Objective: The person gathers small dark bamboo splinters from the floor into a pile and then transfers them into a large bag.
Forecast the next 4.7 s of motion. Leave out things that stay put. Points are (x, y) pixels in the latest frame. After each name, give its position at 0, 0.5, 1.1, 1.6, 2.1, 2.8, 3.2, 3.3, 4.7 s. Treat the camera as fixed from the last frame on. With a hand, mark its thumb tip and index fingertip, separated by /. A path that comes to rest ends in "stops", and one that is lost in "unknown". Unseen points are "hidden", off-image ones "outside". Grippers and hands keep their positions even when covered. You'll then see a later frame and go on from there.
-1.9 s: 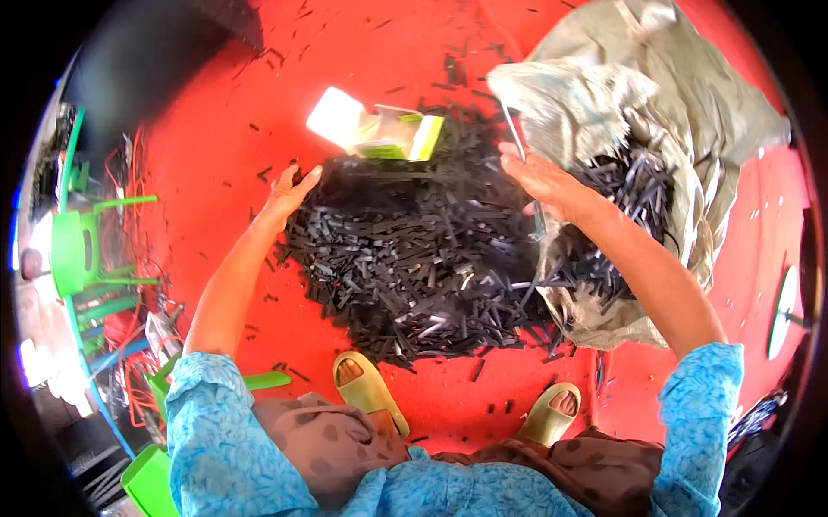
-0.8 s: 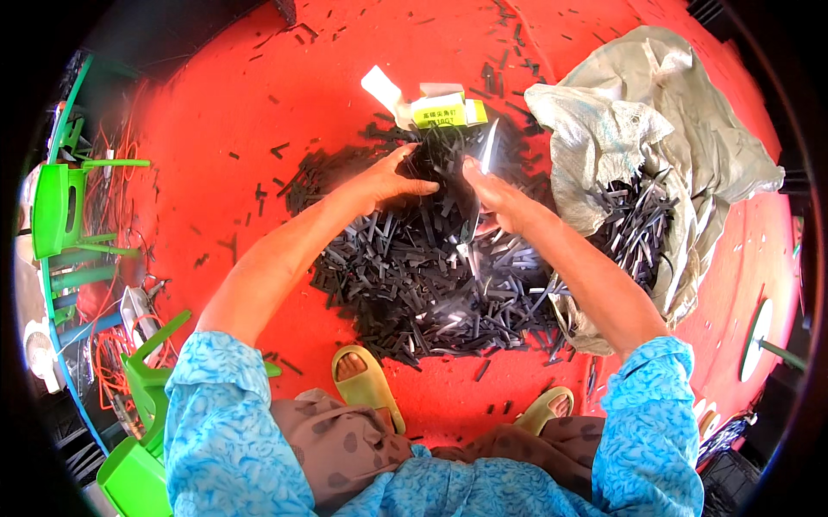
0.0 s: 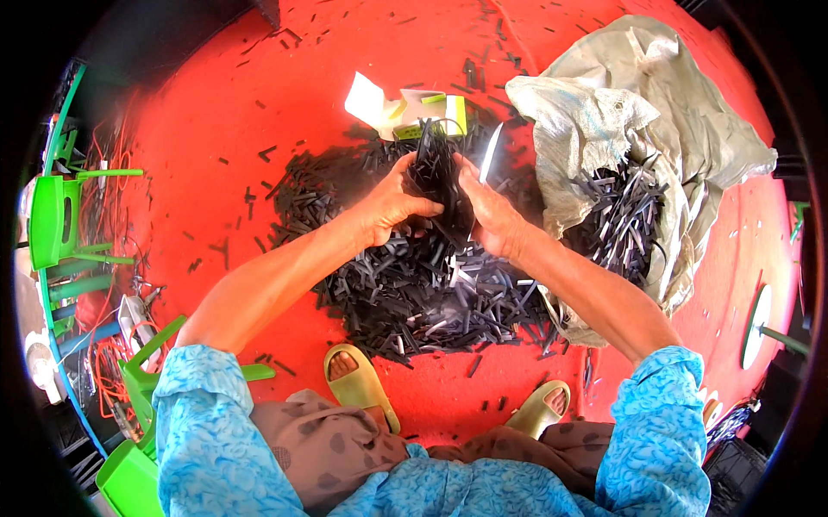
metal knife: (485, 171) (615, 183) (656, 219) (625, 232) (503, 208) (509, 243) (505, 230) (512, 231) (662, 192)
heap of dark bamboo splinters: (437, 207) (492, 178) (418, 244) (418, 244) (418, 244) (435, 251) (443, 252) (455, 247) (445, 263)
left hand: (440, 209)/(429, 158) (556, 214)/(546, 133) (605, 255)/(620, 194) (484, 156)/(462, 134) (317, 207)/(288, 188) (434, 253)/(407, 205) (450, 269)/(442, 206) (469, 267)/(457, 206) (626, 238)/(625, 173)
right hand: (461, 162)/(448, 153) (605, 167)/(567, 136) (651, 224)/(643, 214) (608, 248)/(589, 234) (505, 222)/(507, 196) (494, 250)/(496, 229) (487, 229)/(476, 218) (495, 226)/(482, 216) (657, 195)/(653, 180)

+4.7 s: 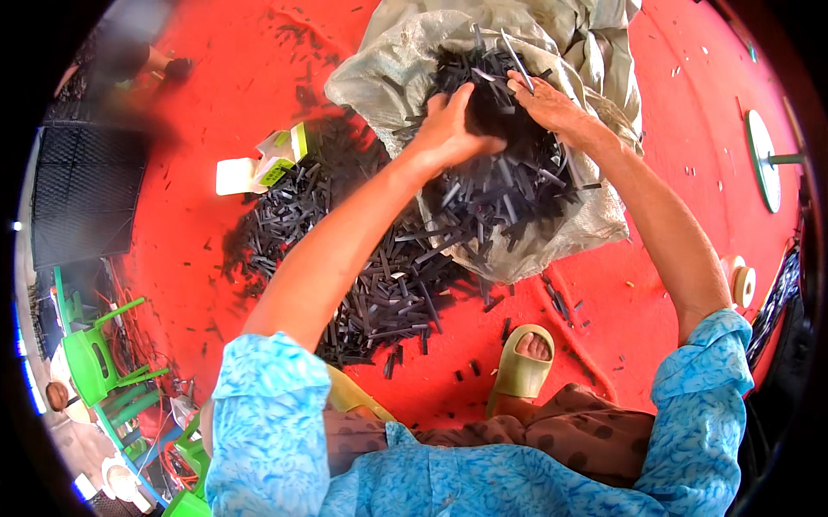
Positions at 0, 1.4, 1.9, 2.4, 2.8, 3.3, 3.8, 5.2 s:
metal knife: (521, 71) (654, 35) (674, 59) (617, 0) (405, 70) (369, 137) (543, 48) (306, 178)
white and lime-green cardboard box: (272, 162) (272, 162) (272, 162) (272, 162) (281, 164) (310, 170) (473, 78) (473, 78)
large woven sack: (498, 129) (511, 109) (525, 108) (507, 110) (478, 92) stops
left hand: (499, 144)/(465, 82) (430, 141)/(435, 135) (413, 116)/(420, 100) (386, 146)/(378, 103) (276, 191)/(280, 182) (325, 220)/(348, 196) (363, 195)/(363, 161) (215, 311)/(218, 306)
right hand: (508, 78)/(511, 67) (638, 32)/(639, 38) (654, 53)/(654, 58) (597, 5)/(600, 6) (384, 78)/(384, 87) (357, 172)/(363, 163) (541, 20)/(528, 30) (323, 173)/(320, 173)

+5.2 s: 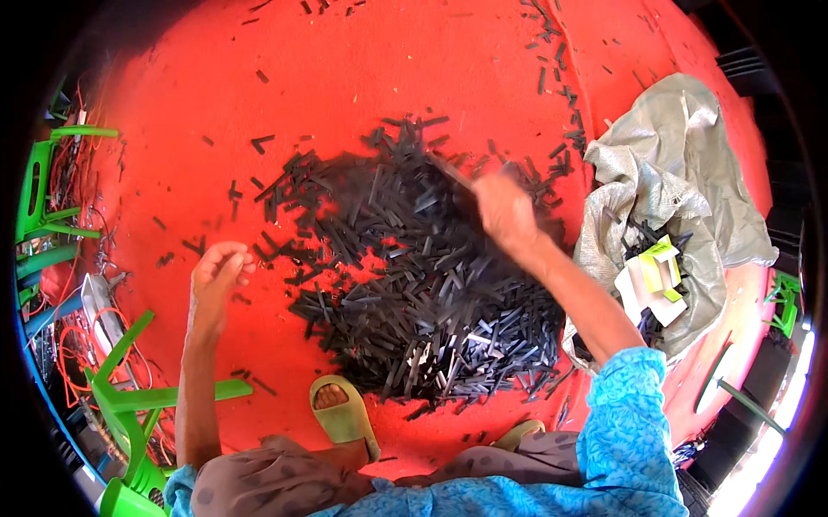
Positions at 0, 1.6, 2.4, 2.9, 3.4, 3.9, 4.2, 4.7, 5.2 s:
metal knife: (461, 180) (594, 142) (525, 192) (575, 90) (425, 125) (366, 111) (333, 106) (348, 278) (382, 208)
heap of dark bamboo splinters: (427, 278) (438, 280) (432, 277) (422, 281) (413, 276) (404, 293) (386, 284) (422, 319) (415, 317)
left hand: (236, 255)/(242, 247) (274, 253)/(281, 248) (272, 260)/(277, 254) (248, 284)/(253, 279) (260, 267)/(264, 262) (256, 258)/(259, 251) (243, 263)/(246, 256) (225, 254)/(227, 248) (221, 246)/(224, 241)
right hand: (484, 193)/(483, 191) (601, 164)/(602, 155) (530, 222)/(526, 219) (570, 105)/(576, 101) (450, 141)/(444, 136) (454, 126)/(442, 119) (352, 108)/(350, 107) (379, 261)/(370, 259) (415, 200)/(399, 197)

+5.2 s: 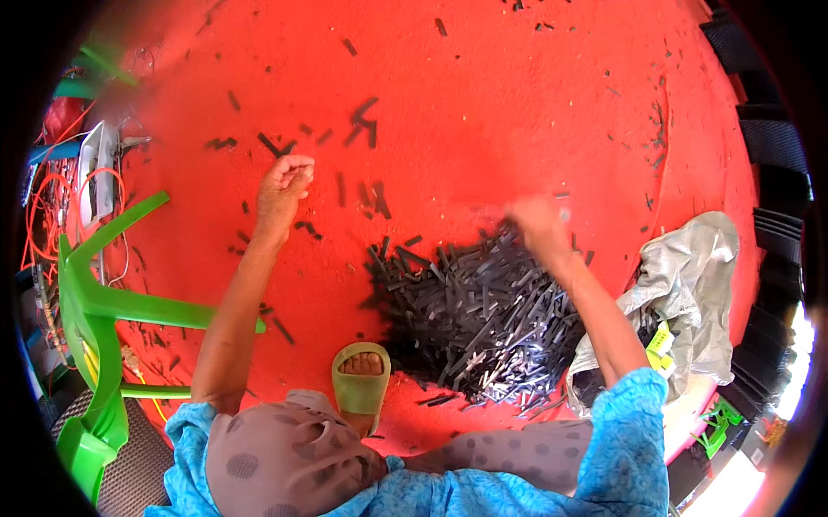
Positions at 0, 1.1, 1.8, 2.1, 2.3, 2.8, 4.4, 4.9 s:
metal knife: (489, 211) (393, 278) (466, 287) (553, 313) (575, 332) (524, 296) (640, 381) (687, 393)
heap of dark bamboo splinters: (479, 317) (474, 328) (496, 339) (520, 346) (516, 331) (498, 323) (564, 359) (538, 383)
left hand: (311, 163)/(312, 158) (253, 162)/(253, 156) (407, 228)/(404, 210) (443, 344)/(453, 263) (410, 358)/(452, 292) (434, 344)/(476, 299) (584, 406)/(636, 355) (660, 392)/(684, 366)
right hand: (521, 220)/(511, 210) (418, 252)/(412, 249) (490, 292)/(488, 286) (553, 333)/(563, 319) (558, 343)/(561, 327) (524, 311)/(530, 287) (628, 396)/(633, 359) (687, 389)/(681, 374)

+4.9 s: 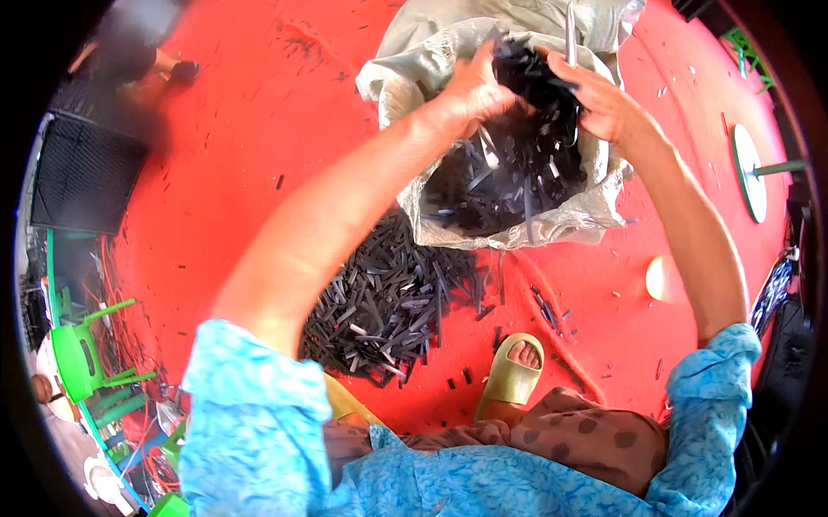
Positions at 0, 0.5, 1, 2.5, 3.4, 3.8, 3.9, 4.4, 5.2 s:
metal knife: (571, 54) (545, 75) (493, 159) (413, 223) (465, 231) (422, 221) (442, 222) (464, 267) (436, 261)
large woven sack: (505, 129) (505, 129) (508, 131) (526, 127) (535, 133) (503, 135) stops
heap of dark bamboo splinters: (382, 297) (382, 297) (382, 297) (367, 292) (378, 287) (358, 275) (357, 273) (370, 280) (386, 276)
left hand: (533, 108)/(516, 55) (404, 133)/(387, 131) (387, 117)/(383, 112) (472, 99)/(465, 99) (454, 136)/(455, 130) (340, 146)/(327, 124) (322, 169)/(309, 154) (365, 273)/(357, 224) (388, 304)/(387, 240)
right hand: (553, 53)/(532, 62) (541, 105)/(546, 89) (498, 187)/(493, 184) (439, 230)/(431, 224) (484, 273)/(486, 261) (440, 241)/(436, 231) (457, 240)/(457, 234) (444, 279)/(447, 267) (412, 255)/(391, 270)

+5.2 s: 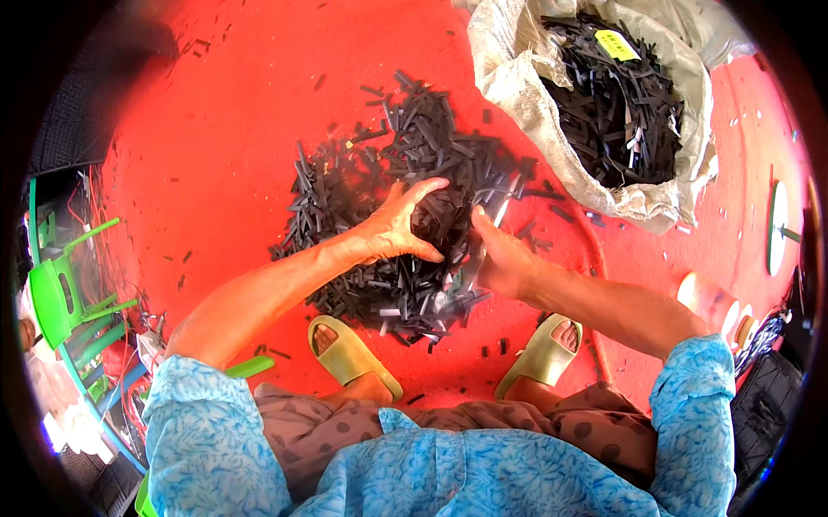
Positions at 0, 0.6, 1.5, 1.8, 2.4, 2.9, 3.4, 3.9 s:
metal knife: (498, 217) (495, 195) (700, 127) (695, 106) (564, 64) (624, 85) (514, 123) (425, 164)
heap of dark bamboo splinters: (427, 220) (425, 213) (406, 231) (406, 231) (406, 231) (406, 231) (406, 231) (382, 234)
left hand: (436, 259)/(445, 179) (433, 256)/(433, 163) (579, 72)/(577, 41) (518, 71)/(523, 60) (529, 175)/(533, 168) (454, 16)/(440, 20) (399, 98)/(380, 80) (314, 225)/(304, 174)
right hand: (474, 204)/(439, 216) (467, 180)/(420, 191) (695, 99)/(678, 93) (685, 103)/(671, 96) (546, 37)/(546, 49) (622, 49)/(599, 57) (526, 154)/(529, 143) (452, 192)/(449, 183)

